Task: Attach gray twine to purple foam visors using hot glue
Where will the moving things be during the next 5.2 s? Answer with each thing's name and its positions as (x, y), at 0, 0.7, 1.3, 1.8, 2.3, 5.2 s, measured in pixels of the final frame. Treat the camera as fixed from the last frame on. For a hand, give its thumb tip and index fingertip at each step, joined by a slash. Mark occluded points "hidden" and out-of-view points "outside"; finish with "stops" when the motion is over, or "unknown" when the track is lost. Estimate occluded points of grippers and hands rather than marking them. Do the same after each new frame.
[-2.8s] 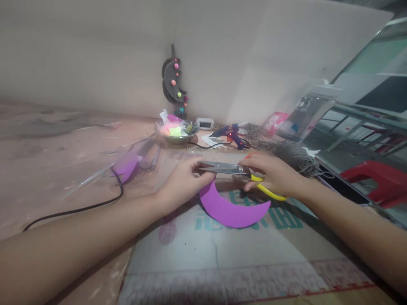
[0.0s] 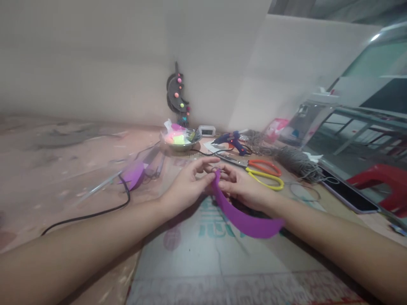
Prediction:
purple foam crescent: (243, 222) (206, 209) (204, 210) (205, 213) (208, 214) (209, 211)
left hand: (218, 174)/(219, 161) (223, 175)/(216, 179) (219, 173)/(214, 179) (221, 176)/(216, 181) (222, 182)/(217, 190) (219, 181)/(214, 188)
right hand: (217, 184)/(214, 174) (216, 177)/(222, 183) (228, 163)/(227, 163) (219, 177)/(223, 182) (222, 173)/(223, 183) unknown

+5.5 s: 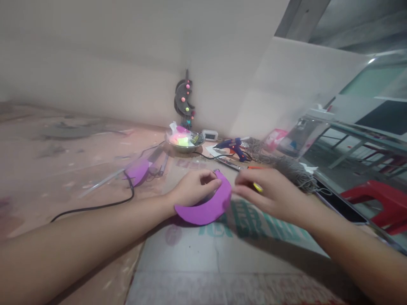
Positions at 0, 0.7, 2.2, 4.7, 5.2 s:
purple foam crescent: (209, 211) (213, 211) (216, 172) (236, 185) (237, 189)
scissors with yellow and orange handles: (244, 169) (244, 169) (244, 169) (260, 171) (263, 172)
short piece of gray twine: (216, 171) (217, 171) (225, 181) hidden hidden
left hand: (222, 182)/(217, 189) (217, 169)/(215, 175) (210, 174)/(217, 177) (217, 171)/(212, 183) (219, 175)/(211, 190)
right hand: (231, 184)/(237, 186) (226, 181)/(230, 191) (234, 171)/(227, 169) (264, 176)/(255, 163) (267, 175)/(259, 168)

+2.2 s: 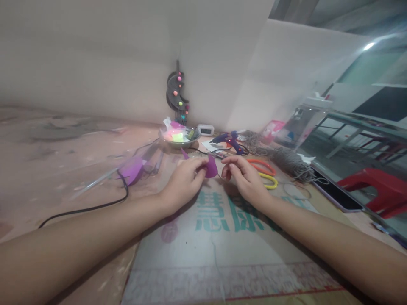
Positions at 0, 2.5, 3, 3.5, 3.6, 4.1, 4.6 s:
purple foam crescent: (211, 167) (232, 179) (233, 183) (238, 176) (238, 175) (241, 181) (227, 171)
scissors with yellow and orange handles: (256, 168) (254, 163) (258, 165) (248, 160) stops
blue hot glue gun: (228, 138) (228, 138) (228, 138) (228, 138) (229, 139) (236, 131) (281, 119)
short piece of gray twine: (220, 175) hidden hidden hidden hidden (212, 164) (204, 173)
left hand: (204, 169)/(212, 172) (212, 165)/(208, 178) (214, 170)/(206, 185) (217, 174)/(212, 185) (217, 173)/(212, 184) (218, 174)/(212, 183) (208, 161)/(202, 171)
right hand: (230, 164)/(223, 163) (261, 168)/(251, 156) (264, 168)/(256, 161) (241, 154)/(238, 146) (236, 151)/(235, 143) (236, 141)/(237, 135) (264, 129)/(260, 133)

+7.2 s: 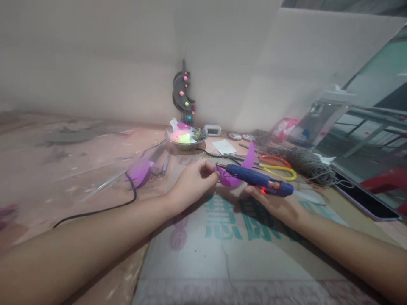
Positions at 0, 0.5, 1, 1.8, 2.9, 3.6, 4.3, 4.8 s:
purple foam crescent: (245, 166) (246, 166) (247, 165) (240, 172) (253, 184) (239, 158) (245, 160) (244, 163)
blue hot glue gun: hidden (257, 178) (257, 177) (323, 127) (236, 139) stops
short piece of gray twine: (218, 175) (218, 174) (218, 173) (217, 175) (220, 171) (216, 184) (218, 183) (244, 179)
left hand: (217, 175)/(214, 176) (219, 175)/(214, 176) (219, 174)/(214, 176) (222, 172)/(214, 175) (226, 177)/(220, 179) (218, 167)/(212, 172) stops

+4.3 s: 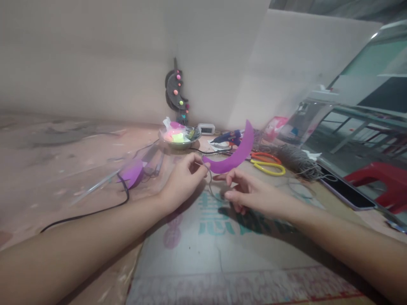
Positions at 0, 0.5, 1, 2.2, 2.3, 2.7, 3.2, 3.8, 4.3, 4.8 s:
purple foam crescent: (237, 158) (236, 161) (235, 188) (250, 208) (250, 209) (250, 216) (240, 222) (237, 223) (238, 223) (233, 224)
short piece of gray twine: (211, 180) (236, 176) (214, 161) (226, 178) (227, 175) (227, 177) (227, 179) stops
left hand: (210, 164)/(205, 169) (209, 166)/(204, 170) (214, 169)/(211, 172) (221, 177)/(216, 181) (222, 178)/(216, 182) (224, 183)/(218, 187) (224, 184)/(226, 180) (223, 180)/(222, 184) (223, 180)/(222, 185) (223, 182)/(218, 187)
right hand: (223, 192)/(231, 186) (244, 190)/(231, 176) (281, 142)/(277, 149) (228, 183)/(221, 168) (227, 182)/(221, 173) (227, 182)/(227, 183) (227, 181)/(228, 189) (231, 177)/(229, 187) (229, 177)/(225, 183) (240, 168)/(238, 171)

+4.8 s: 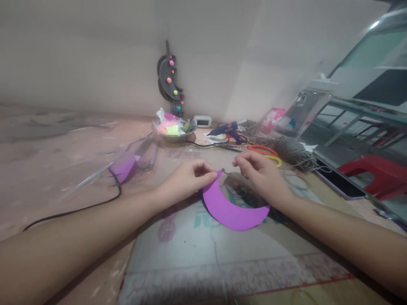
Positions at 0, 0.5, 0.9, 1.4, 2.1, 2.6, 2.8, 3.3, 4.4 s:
purple foam crescent: (228, 216) (228, 218) (228, 217) (229, 218) (253, 199) (240, 158) (251, 159) (252, 151) (251, 154)
short piece of gray twine: (226, 172) (226, 174) (227, 173) (225, 171) (224, 168) (207, 153) (213, 157) (217, 159) (218, 160)
left hand: (219, 175)/(214, 180) (217, 176)/(214, 180) (218, 175)/(214, 180) (218, 175)/(214, 180) (220, 170)/(213, 174) (208, 158)/(204, 163) (215, 163)/(209, 168) (209, 158)/(210, 163) (211, 163)/(209, 159)
right hand: (237, 160)/(234, 164) (231, 169)/(228, 161) (233, 166)/(229, 162) (228, 172)/(224, 168) (227, 171)/(233, 170) (229, 177)/(228, 165) (233, 166)/(235, 175) (239, 161)/(242, 170) (237, 164)/(238, 171)

